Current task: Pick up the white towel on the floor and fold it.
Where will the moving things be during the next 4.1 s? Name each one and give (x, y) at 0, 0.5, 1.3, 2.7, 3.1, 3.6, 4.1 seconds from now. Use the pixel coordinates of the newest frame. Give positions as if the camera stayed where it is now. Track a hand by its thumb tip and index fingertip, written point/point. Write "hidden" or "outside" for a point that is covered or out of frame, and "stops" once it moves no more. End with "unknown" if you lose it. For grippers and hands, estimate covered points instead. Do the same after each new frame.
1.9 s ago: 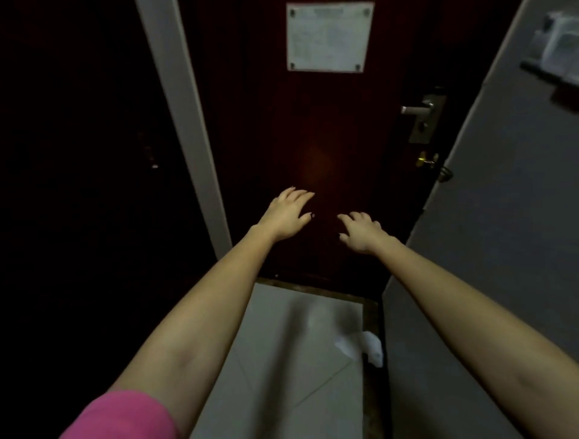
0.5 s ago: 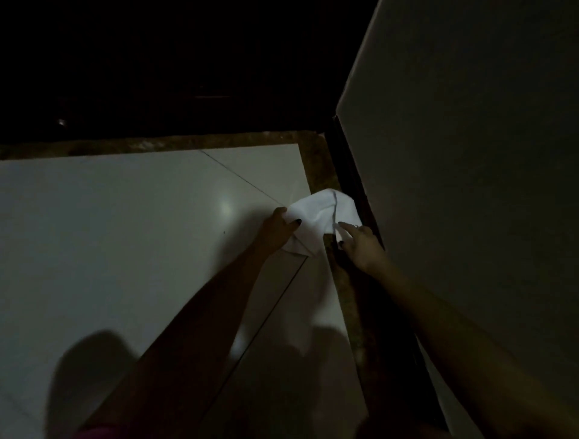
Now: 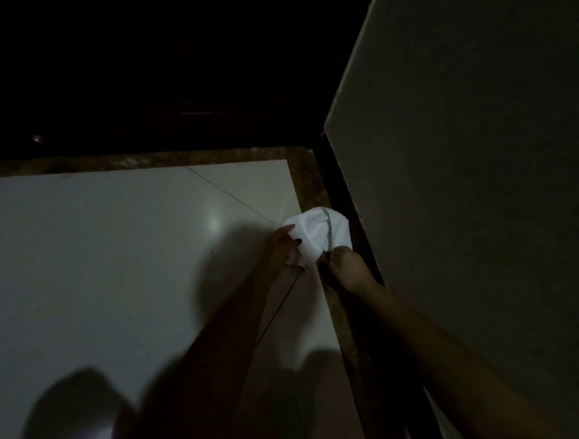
left hand: (296, 243)/(291, 231) (289, 224)/(284, 221) unknown
right hand: (331, 259)/(332, 258) (342, 248)/(343, 252) unknown

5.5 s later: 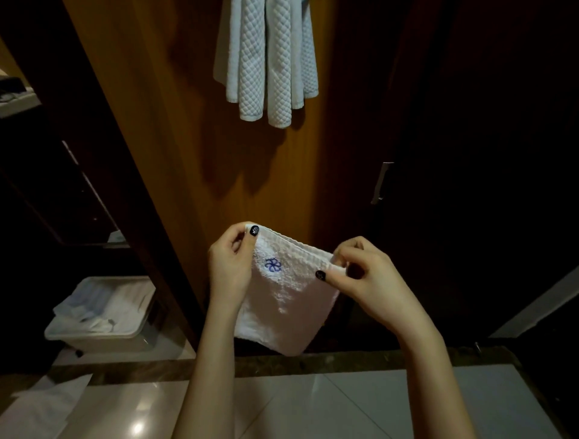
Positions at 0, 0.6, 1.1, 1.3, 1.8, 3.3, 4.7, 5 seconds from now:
small white towel with blue flower logo: (287, 291) (311, 294) (317, 304) (315, 313) (304, 325) (312, 291) (371, 235) (369, 234)
left hand: (254, 227)/(262, 228) (268, 228)/(277, 236) (275, 233)/(284, 239) (279, 239)/(286, 245) (286, 250)/(286, 251) (327, 244)/(325, 239) (353, 236)/(348, 244) (354, 236)/(357, 231)
right hand: (318, 271)/(334, 277) (347, 248)/(361, 248) (351, 251)/(362, 257) (357, 262)/(362, 262) (353, 267)/(352, 267) (362, 226)/(328, 234) (392, 164)/(400, 166) (406, 166)/(405, 162)

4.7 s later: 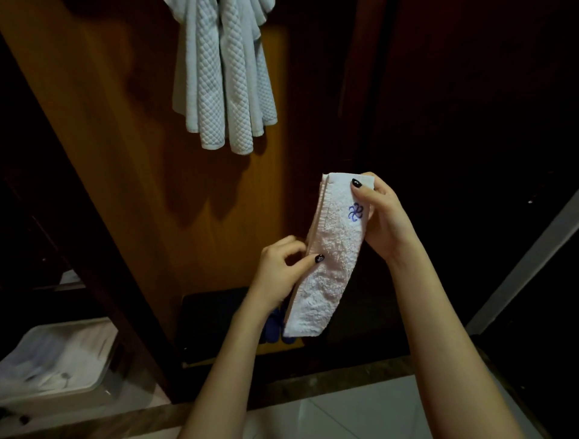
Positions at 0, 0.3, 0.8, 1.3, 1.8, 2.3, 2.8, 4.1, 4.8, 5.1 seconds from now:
small white towel with blue flower logo: (333, 253) (332, 253) (319, 261) (310, 254) (264, 205) (236, 102) outside outside outside outside
left hand: (317, 256)/(313, 264) (318, 255)/(321, 251) (307, 251)/(297, 232) (283, 280)/(279, 286) (213, 208)/(207, 212) (174, 107)/(169, 106) outside outside outside outside
right hand: (344, 187)/(351, 188) (358, 187)/(356, 184) (344, 207)/(349, 212) (345, 204)/(350, 211) (327, 179)/(328, 183) (304, 87)/(305, 89) outside outside outside outside

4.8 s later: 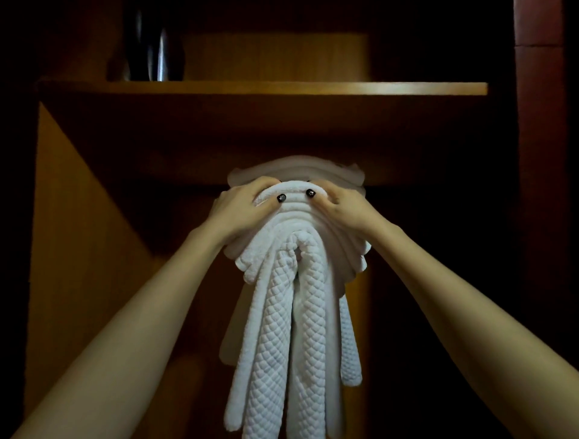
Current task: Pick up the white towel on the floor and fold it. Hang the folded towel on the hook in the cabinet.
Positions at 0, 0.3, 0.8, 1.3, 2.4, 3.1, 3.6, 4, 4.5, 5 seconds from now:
left hand: (278, 194)/(279, 180) (288, 193)/(287, 200) (280, 187)/(284, 192) (279, 280)/(270, 245) unknown
right hand: (312, 191)/(307, 183) (312, 187)/(306, 189) (315, 191)/(311, 194) (348, 284)/(358, 251) unknown

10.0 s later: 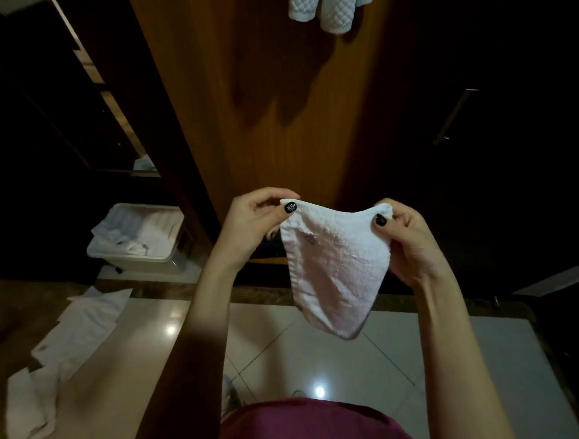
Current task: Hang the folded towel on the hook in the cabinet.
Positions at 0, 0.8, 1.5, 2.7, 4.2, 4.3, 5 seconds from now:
small white towel with dark flower logo: (335, 264) (328, 278) (324, 243) (329, 181) (313, 187) (306, 184) (246, 162)
left hand: (296, 203)/(301, 198) (326, 216)/(330, 207) (310, 177)/(321, 156) (314, 129)/(318, 112) (246, 79)/(264, 77) (241, 77)/(258, 78) (135, 68)/(161, 69)
right hand: (369, 218)/(372, 221) (333, 235)/(338, 226) (324, 200)/(323, 206) (363, 162)/(347, 173) (344, 195)/(352, 191) (341, 204)/(345, 189) (296, 186)/(312, 188)

